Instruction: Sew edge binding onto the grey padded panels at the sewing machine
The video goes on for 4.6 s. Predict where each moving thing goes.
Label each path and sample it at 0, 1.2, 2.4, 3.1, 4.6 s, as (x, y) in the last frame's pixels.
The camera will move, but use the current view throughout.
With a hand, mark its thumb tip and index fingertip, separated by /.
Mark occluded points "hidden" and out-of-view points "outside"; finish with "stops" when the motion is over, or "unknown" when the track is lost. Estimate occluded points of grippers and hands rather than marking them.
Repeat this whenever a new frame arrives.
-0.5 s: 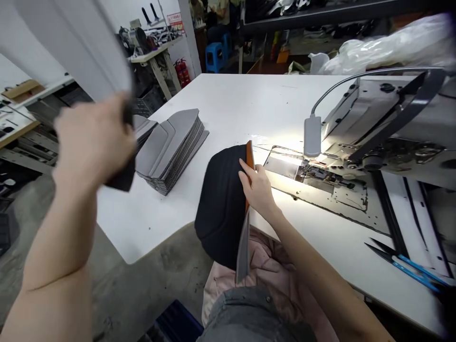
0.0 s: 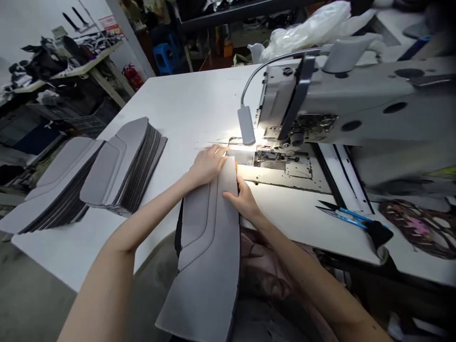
grey padded panel: (208, 242) (222, 225) (223, 216) (217, 224) (223, 223)
black padded panel with orange trim: (179, 228) (219, 159) (253, 195) (210, 173) (212, 174)
white binding strip with black edge: hidden hidden hidden (303, 178) (254, 224)
left hand: (228, 166)/(232, 174) (257, 157)/(249, 155) (249, 168)/(261, 166) (247, 169)/(259, 166) (258, 175)/(260, 176)
right hand: (223, 192)/(224, 179) (264, 183)/(259, 193) (351, 194)/(351, 196) (292, 195)/(296, 200) (259, 208)/(255, 188)

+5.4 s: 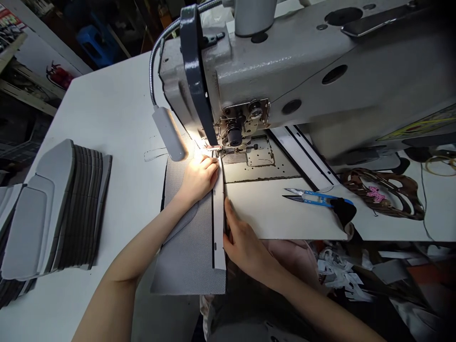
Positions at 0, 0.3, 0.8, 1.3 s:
grey padded panel: (192, 228) (191, 221) (191, 208) (189, 185)
black padded panel with orange trim: (163, 195) (161, 205) (164, 192) hidden
white binding strip with black edge: (219, 211) (219, 200) (219, 189) (220, 176)
left hand: (217, 168)/(219, 171) (219, 181)/(225, 177) (219, 169)/(222, 169) (220, 180)/(227, 174)
right hand: (224, 231)/(224, 197) (225, 220)/(221, 191) (219, 232)/(223, 197) (222, 214)/(222, 188)

